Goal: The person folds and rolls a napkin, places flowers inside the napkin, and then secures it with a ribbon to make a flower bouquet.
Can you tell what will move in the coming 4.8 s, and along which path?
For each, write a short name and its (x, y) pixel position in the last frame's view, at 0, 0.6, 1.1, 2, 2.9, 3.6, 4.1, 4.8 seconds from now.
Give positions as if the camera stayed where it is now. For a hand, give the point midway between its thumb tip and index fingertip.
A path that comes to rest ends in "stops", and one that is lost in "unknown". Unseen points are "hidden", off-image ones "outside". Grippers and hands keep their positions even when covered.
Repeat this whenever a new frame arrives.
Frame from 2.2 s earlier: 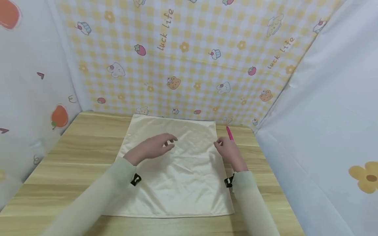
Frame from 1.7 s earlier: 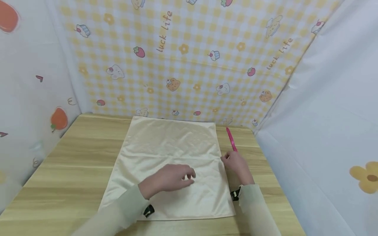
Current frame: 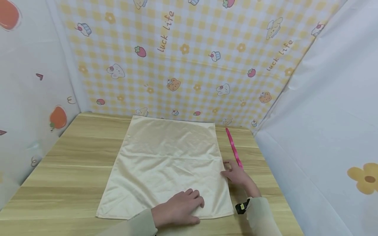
cream satin napkin: (169, 164) (169, 164) (168, 164) (165, 162) (162, 156) (161, 158) (162, 158) (151, 153)
left hand: (199, 217) (197, 216) (194, 218) (180, 195) (170, 174) (163, 163) (156, 157) (130, 171)
right hand: (220, 169) (219, 172) (218, 170) (215, 161) (207, 153) (194, 142) (188, 125) (174, 112)

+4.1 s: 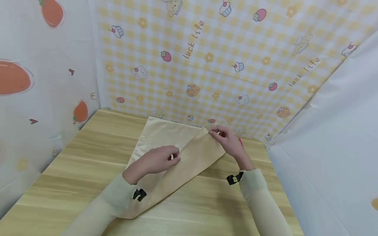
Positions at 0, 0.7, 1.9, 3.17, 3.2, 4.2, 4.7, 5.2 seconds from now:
cream satin napkin: (178, 163) (168, 156) (160, 151) (156, 155) (156, 155) (156, 155) (162, 152) (162, 152)
left hand: (174, 162) (148, 172) (119, 184) (117, 182) (117, 182) (116, 182) (127, 179) (151, 183)
right hand: (207, 132) (194, 118) (169, 104) (155, 118) (155, 118) (155, 120) (154, 132) (154, 159)

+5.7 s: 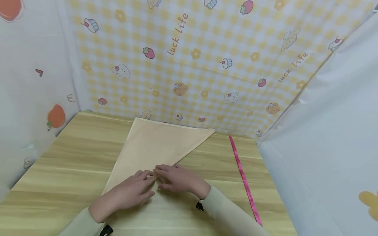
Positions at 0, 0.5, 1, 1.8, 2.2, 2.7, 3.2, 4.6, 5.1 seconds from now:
left hand: (153, 187) (151, 194) (150, 194) (142, 202) (133, 210) (127, 216) (123, 219) (119, 219) (119, 219)

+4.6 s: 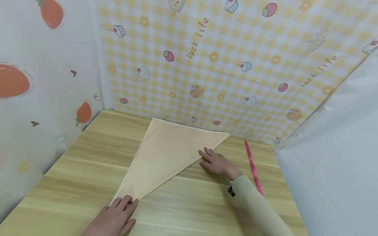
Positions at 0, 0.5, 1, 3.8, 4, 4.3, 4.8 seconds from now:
left hand: (134, 214) (134, 214) (133, 214) (116, 225) (116, 224) (109, 221) (105, 223)
right hand: (198, 157) (205, 152) (212, 148) (223, 144) (220, 142) (216, 138) (214, 144)

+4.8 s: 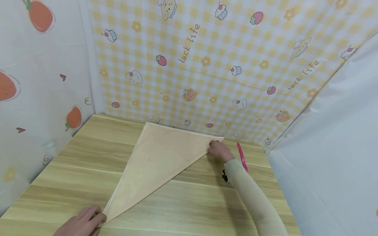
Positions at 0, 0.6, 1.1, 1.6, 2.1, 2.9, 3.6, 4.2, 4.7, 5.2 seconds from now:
left hand: (98, 230) (94, 230) outside outside outside (104, 229) outside (110, 235) (105, 226) (108, 219)
right hand: (207, 146) (207, 146) (208, 146) (207, 146) (207, 146) (208, 146) (206, 146) (158, 164) (121, 220) (114, 224)

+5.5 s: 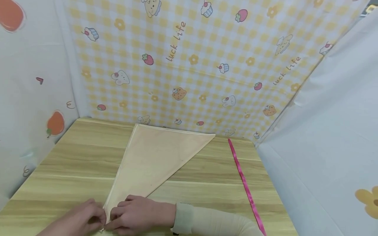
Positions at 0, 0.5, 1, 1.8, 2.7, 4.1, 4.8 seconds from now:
left hand: (98, 229) (98, 228) (98, 230) (100, 230) (101, 226) (106, 223) (109, 221)
right hand: (106, 234) outside (104, 235) (100, 235) (98, 230) (105, 228) (112, 224)

